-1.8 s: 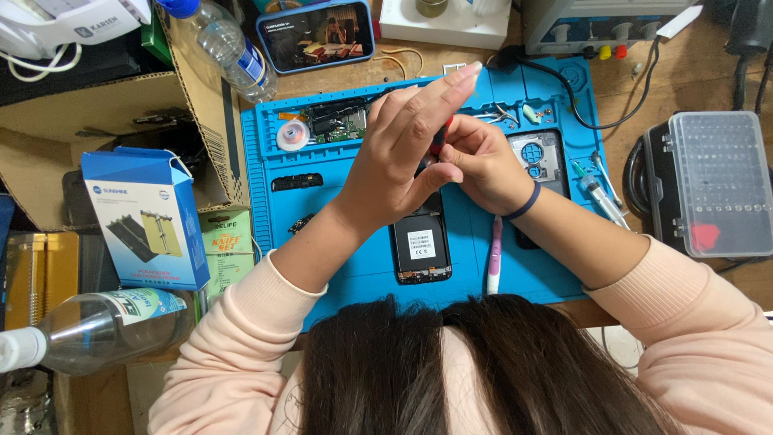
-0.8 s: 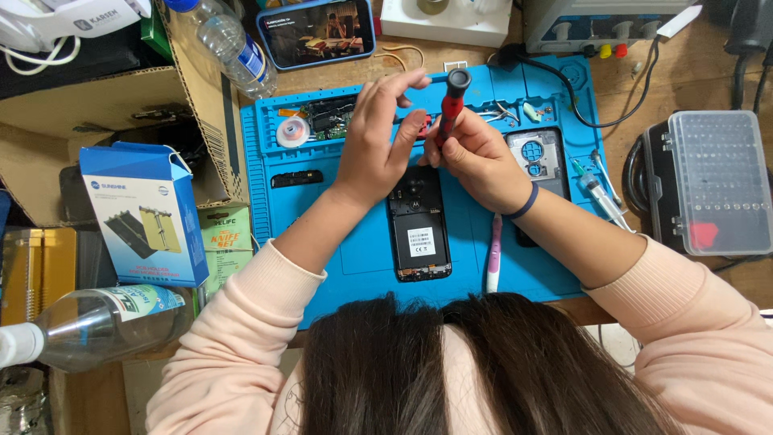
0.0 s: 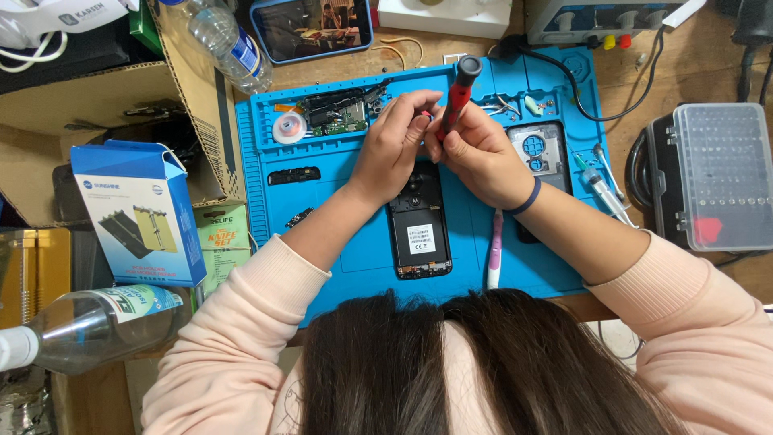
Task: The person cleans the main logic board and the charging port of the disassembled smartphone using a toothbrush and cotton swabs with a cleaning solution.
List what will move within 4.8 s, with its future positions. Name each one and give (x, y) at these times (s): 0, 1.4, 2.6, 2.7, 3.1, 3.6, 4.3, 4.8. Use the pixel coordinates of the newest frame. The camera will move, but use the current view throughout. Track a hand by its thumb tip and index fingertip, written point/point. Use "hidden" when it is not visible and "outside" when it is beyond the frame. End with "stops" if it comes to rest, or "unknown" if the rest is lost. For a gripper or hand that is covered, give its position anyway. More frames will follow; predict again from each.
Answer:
left hand: (424, 116)/(438, 92) (421, 114)/(434, 100) (420, 114)/(436, 103) (420, 114)/(430, 95) (404, 119)/(410, 86) (415, 101)/(416, 106) (441, 120)/(448, 62) (454, 125)/(466, 71)

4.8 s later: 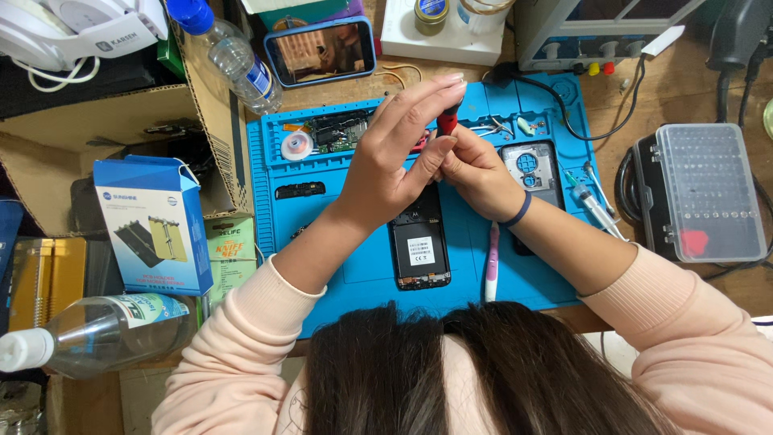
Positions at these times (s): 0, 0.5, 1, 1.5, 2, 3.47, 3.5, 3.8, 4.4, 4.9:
red and black precision screwdriver: (446, 124) (444, 125) (445, 125) (442, 126) (457, 121) (505, 89) (505, 89) (510, 91) (504, 100) (522, 107)
left hand: (452, 139)/(462, 91) (446, 141)/(457, 94) (444, 143)/(457, 98) (444, 143)/(454, 93) (432, 130)/(435, 79) (454, 166)/(453, 162) (455, 166)/(454, 161) (449, 163)/(453, 156) (433, 144)/(431, 146) (423, 171)/(423, 173)
right hand: (443, 155)/(431, 153) (446, 148)/(437, 131) (447, 151)/(434, 165) (445, 152)/(430, 167) (455, 145)/(435, 154) (502, 109)/(472, 117) (502, 109)/(472, 116) (506, 109)/(475, 119) (504, 113)/(476, 139) (527, 118)/(488, 134)

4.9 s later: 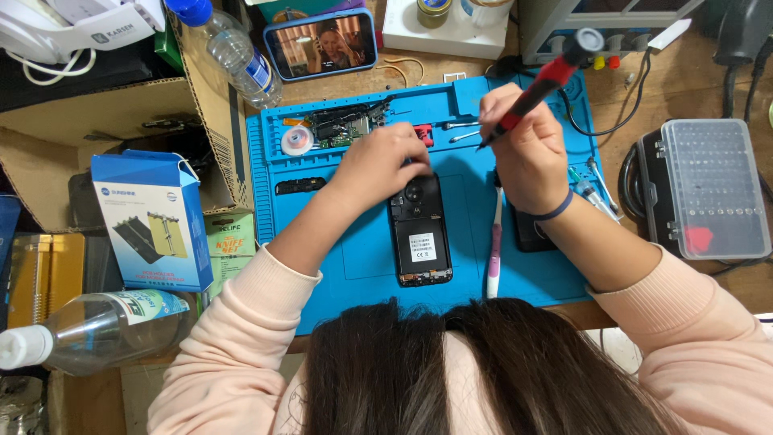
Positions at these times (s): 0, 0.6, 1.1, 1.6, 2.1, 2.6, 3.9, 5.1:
red and black precision screwdriver: (527, 101) (517, 99) (508, 101) (504, 101) (502, 101) (499, 102) (477, 156) (545, 113)
opened black smartphone: (419, 230) (417, 239) (417, 239) (416, 240) (416, 240) (416, 240) (414, 254) (408, 228)
left hand: (424, 167)/(424, 168) (417, 176)/(420, 177) (410, 191)/(415, 181) (413, 184)/(413, 185) (394, 123)/(396, 124) (400, 127)/(405, 128) (409, 218)/(410, 194) (402, 223)/(403, 150)
right hand: (532, 113)/(492, 129) (507, 114)/(485, 115) (499, 117)/(479, 118) (495, 120)/(473, 122) (490, 122)/(471, 123) (488, 123)/(469, 124) (446, 180)/(446, 166) (498, 129)/(509, 119)

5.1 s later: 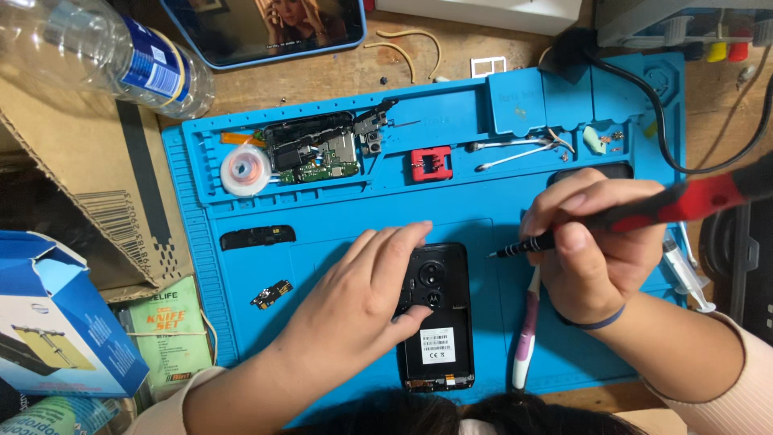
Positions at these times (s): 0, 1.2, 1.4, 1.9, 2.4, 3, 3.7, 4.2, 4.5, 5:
red and black precision screwdriver: (640, 214) (442, 200) (442, 198) (446, 196) (426, 202) (419, 224) (414, 225) (408, 218) (419, 246) (402, 212)
opened black smartphone: (436, 318) (445, 285) (445, 285) (446, 286) (442, 292) stops
left hand: (428, 312)/(431, 227) (436, 284)/(410, 191) (438, 284)/(412, 193) (439, 286)/(411, 194) (451, 283)/(400, 151) (423, 328)/(445, 208) (411, 324)/(431, 199) (407, 302)/(420, 184) (442, 328)/(451, 215) (403, 286)/(412, 182)
right hand: (570, 227)/(581, 210) (424, 222)/(417, 207) (424, 222)/(417, 205) (426, 221)/(420, 204) (420, 224)/(417, 227) (398, 238)/(403, 205) (407, 230)/(395, 219) (402, 227)/(396, 211) (420, 210)/(401, 237) (411, 193)/(380, 215)

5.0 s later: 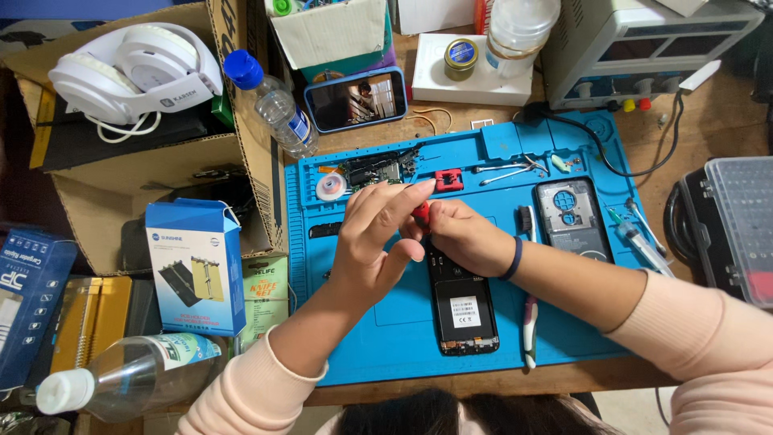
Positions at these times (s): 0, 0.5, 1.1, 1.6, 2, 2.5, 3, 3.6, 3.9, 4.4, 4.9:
left hand: (420, 259)/(426, 182) (429, 258)/(433, 186) (437, 256)/(433, 182) (442, 251)/(430, 182) (447, 255)/(431, 180) (443, 271)/(434, 182) (443, 272)/(432, 181) (444, 274)/(433, 185) (438, 267)/(423, 180) (429, 255)/(411, 165) (439, 259)/(417, 171)
right hand: (429, 202)/(403, 222) (418, 241)/(432, 206) (425, 233)/(419, 219) (430, 219)/(404, 206) (429, 195)/(411, 222) (429, 207)/(411, 224) (429, 205)/(409, 223) (429, 201)/(408, 218) (416, 241)/(416, 201) (416, 236)/(411, 194) (420, 204)/(408, 202)

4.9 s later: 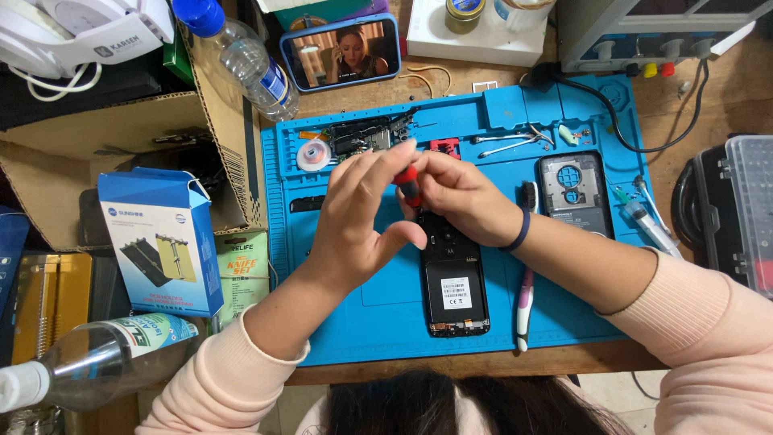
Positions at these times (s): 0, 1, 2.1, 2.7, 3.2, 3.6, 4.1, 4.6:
red and black precision screwdriver: (409, 186) (405, 166) (505, 98) (501, 99) (507, 110) (527, 103) (536, 94) (536, 90)
left hand: (432, 248)/(410, 146) (415, 211)/(373, 124) (442, 186)/(436, 138) (439, 189)/(428, 139) (426, 165)/(422, 157) (419, 158)/(424, 155) (426, 157)/(432, 154) (435, 143)/(428, 86)
right hand: (412, 182)/(399, 179) (407, 201)/(403, 201) (474, 124)/(463, 108) (472, 124)/(463, 109) (469, 137)/(459, 122) (491, 126)/(481, 109) (502, 113)/(494, 99) (507, 107)/(496, 93)

